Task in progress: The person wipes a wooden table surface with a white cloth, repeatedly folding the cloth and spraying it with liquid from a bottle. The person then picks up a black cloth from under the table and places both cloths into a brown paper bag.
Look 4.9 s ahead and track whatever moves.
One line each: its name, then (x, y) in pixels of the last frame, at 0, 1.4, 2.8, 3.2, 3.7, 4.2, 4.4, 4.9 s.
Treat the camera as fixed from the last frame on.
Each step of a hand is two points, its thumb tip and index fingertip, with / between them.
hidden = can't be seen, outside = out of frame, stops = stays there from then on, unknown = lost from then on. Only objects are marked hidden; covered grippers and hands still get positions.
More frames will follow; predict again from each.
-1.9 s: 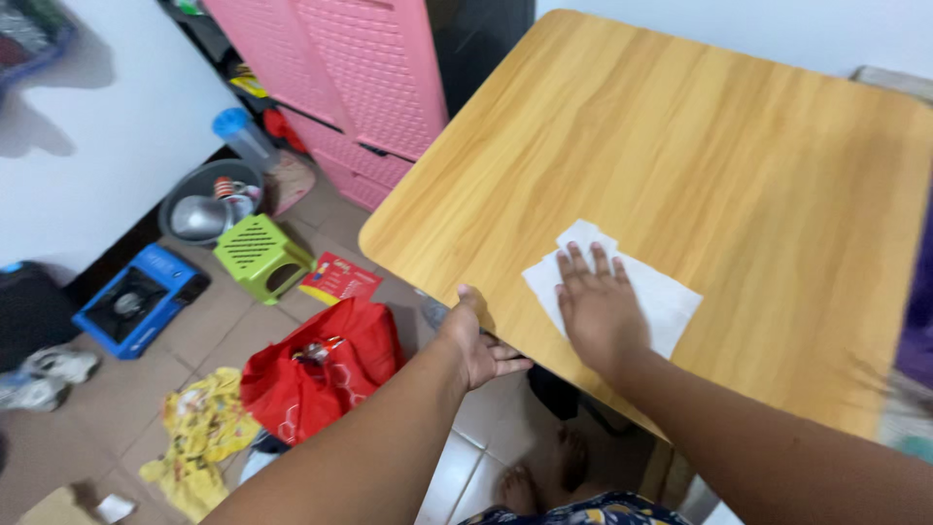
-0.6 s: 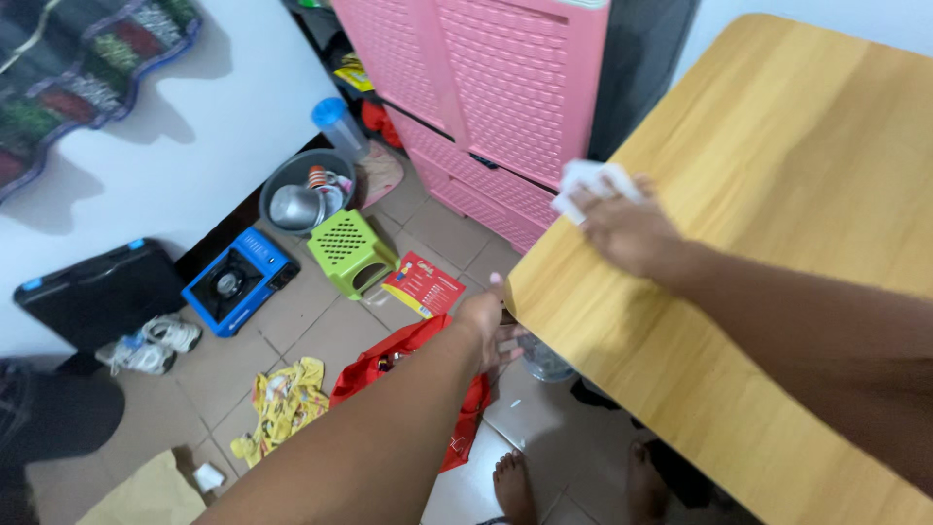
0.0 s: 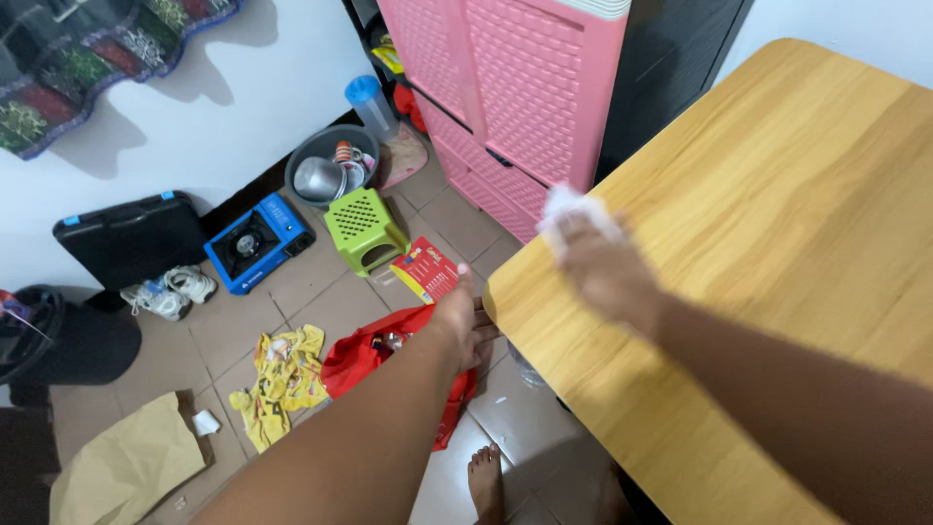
white cloth: (576, 219) (686, 316) outside (827, 358) (883, 206) outside outside outside
left hand: (465, 266)/(504, 299) (528, 243)/(482, 271) (630, 329)/(594, 273) (808, 310)/(792, 317) (884, 162)/(848, 171) outside outside (902, 133)/(878, 143)
right hand: (581, 266)/(573, 250) (649, 370)/(663, 337) outside/(902, 504) (897, 324)/(815, 288) (858, 225)/(871, 210) outside outside outside

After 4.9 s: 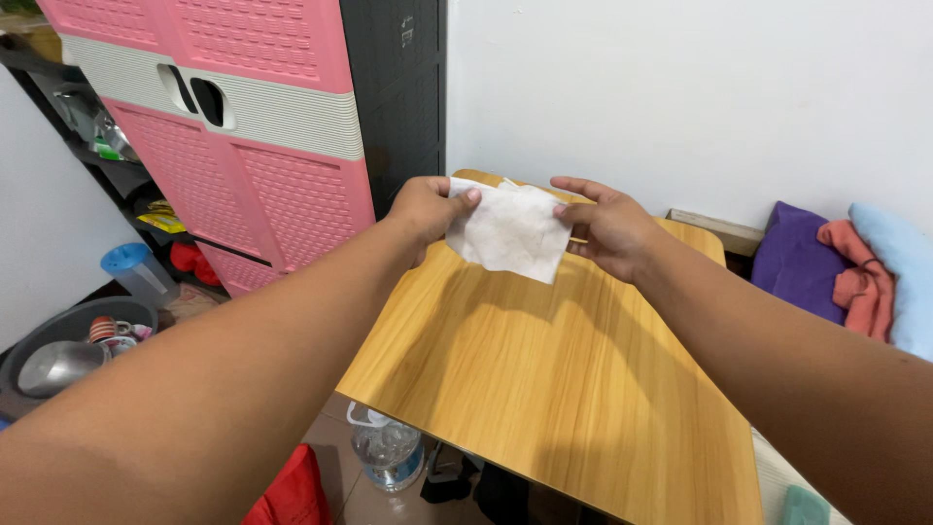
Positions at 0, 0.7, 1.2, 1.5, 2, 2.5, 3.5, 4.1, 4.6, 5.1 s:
white cloth: (510, 229) (513, 193) (474, 216) (464, 243) (561, 279) (461, 296) (475, 283) (471, 296) (474, 291) (472, 280)
left hand: (477, 192)/(478, 198) (453, 188)/(463, 179) (432, 196)/(436, 188) (421, 208)/(421, 189) (393, 311)/(391, 293) (407, 380)/(388, 321) (415, 382)/(397, 321) stops
right hand: (556, 208)/(548, 186) (572, 193)/(559, 171) (537, 198)/(529, 201) (517, 236)/(518, 229) (513, 315)/(522, 306) (468, 313)/(458, 309) (473, 318)/(466, 317) (459, 309)/(461, 311) (467, 317)/(455, 316) (471, 316)/(460, 317)

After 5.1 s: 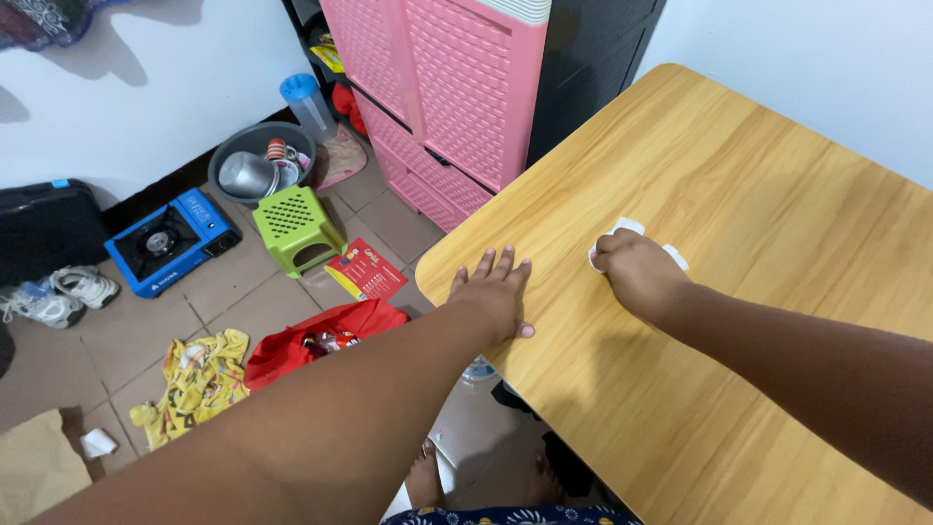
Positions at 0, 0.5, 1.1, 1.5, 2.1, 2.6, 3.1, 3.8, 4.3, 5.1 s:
white cloth: (631, 238) (547, 278) (450, 272) (476, 213) (822, 308) (554, 269) outside (545, 301) (891, 509) (844, 262)
left hand: (529, 339)/(527, 263) (475, 308)/(426, 265) (391, 255)/(435, 273) (393, 252)/(431, 269) (516, 284)/(509, 244) (533, 239)/(525, 236) (533, 262)/(518, 232) (548, 279)/(544, 248) (650, 325)/(652, 273) (759, 315)/(733, 234)
right hand: (614, 282)/(599, 277) (564, 310)/(533, 298) (458, 311)/(428, 282) (463, 256)/(461, 216) (766, 317)/(803, 297) (481, 305)/(513, 271) (810, 499)/(868, 518) (476, 333)/(489, 314) (808, 470)/(886, 475) (781, 275)/(818, 252)

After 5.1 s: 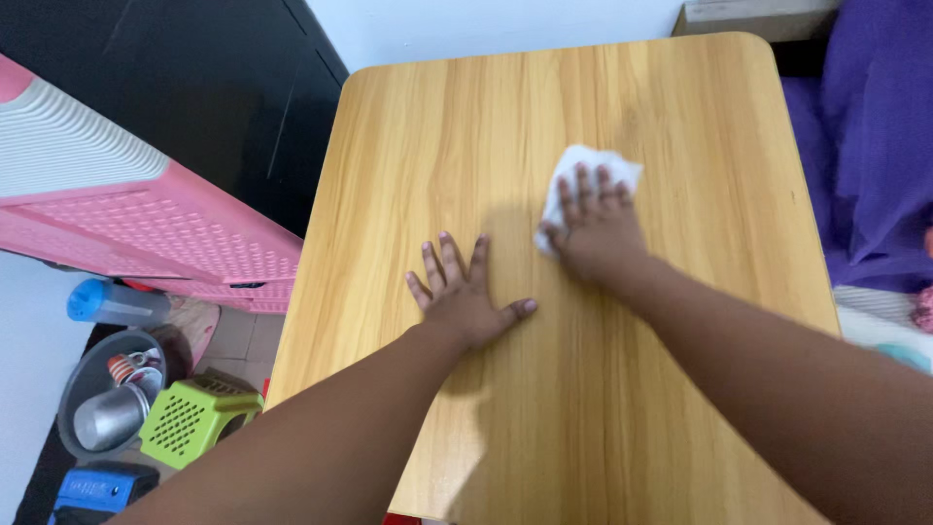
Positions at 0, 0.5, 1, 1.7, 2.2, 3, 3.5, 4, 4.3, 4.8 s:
white cloth: (590, 182) (641, 152) (742, 188) (633, 476) outside outside outside outside (776, 340) (572, 351)
clear spray bottle with black nozzle: outside outside outside outside outside outside outside outside (900, 306) (746, 396)
left hand: (537, 309)/(479, 236) (542, 308)/(483, 236) (545, 312)/(487, 238) outside/(642, 463) outside outside outside outside (765, 316)/(749, 290) (539, 326)/(539, 305)
right hand: (551, 230)/(570, 183) (595, 191)/(612, 146) (718, 216)/(722, 190) (611, 496)/(622, 454) outside outside outside outside outside/(929, 263) outside/(759, 408)

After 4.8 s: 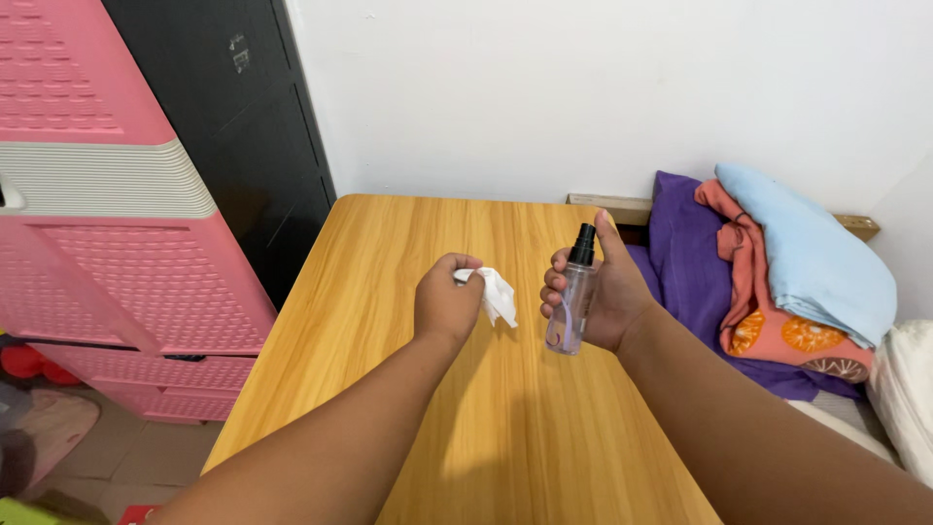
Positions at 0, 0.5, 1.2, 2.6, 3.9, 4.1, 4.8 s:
white cloth: (493, 293) (459, 303) (486, 323) (666, 341) (601, 296) (570, 263) (521, 252)
clear spray bottle with black nozzle: (571, 295) (591, 332) (628, 331) hidden hidden hidden hidden
left hand: (476, 274)/(475, 269) (442, 288)/(444, 283) (469, 306)/(470, 302) (665, 338)/(661, 324) (482, 352)/(455, 292) (485, 352)/(456, 291) (491, 328)/(437, 276)
right hand: (607, 209)/(566, 268) (588, 270)/(576, 304) (623, 277)/(614, 307) (663, 341)/(661, 321) (598, 323)/(580, 292) (556, 289)/(538, 269) (503, 277)/(498, 254)

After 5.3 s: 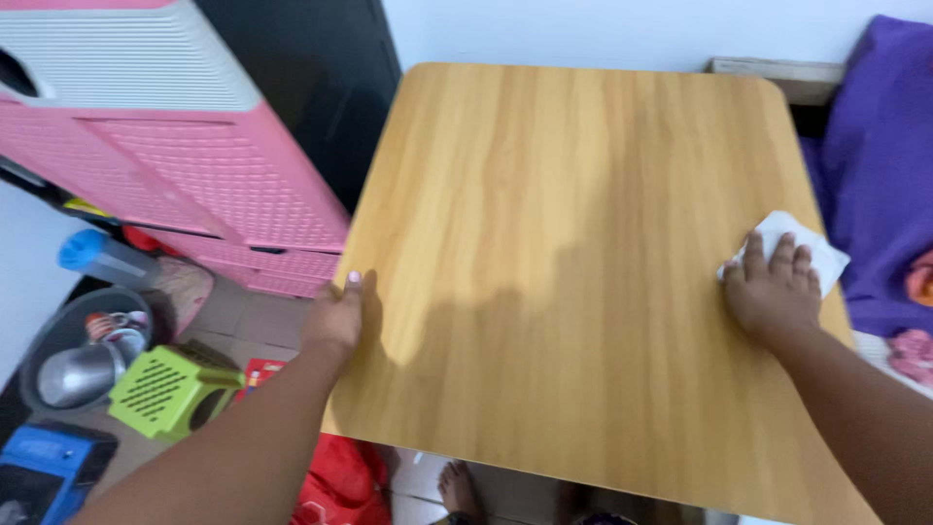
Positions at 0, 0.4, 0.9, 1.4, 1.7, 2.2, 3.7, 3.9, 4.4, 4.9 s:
white cloth: (789, 251) (404, 225) (578, 228) (431, 345) (513, 260) (484, 384) (534, 66) (423, 116) (454, 65) (469, 61)
left hand: (358, 276)/(346, 291) (277, 280)/(339, 295) (277, 283)/(349, 300) (303, 261)/(350, 273) (309, 271)/(360, 288) (445, 276)/(418, 249) (491, 173)/(452, 161) (400, 207)/(334, 212) (405, 220)/(378, 241) (402, 218)/(371, 233)
right hand: (741, 262)/(763, 229) (385, 281)/(377, 249) (536, 241)/(552, 206) (412, 400)/(404, 350) (465, 297)/(477, 252) (457, 449)/(455, 392) (499, 93)/(501, 66) (427, 173)/(407, 145) (440, 99)/(429, 74) (439, 99)/(432, 72)

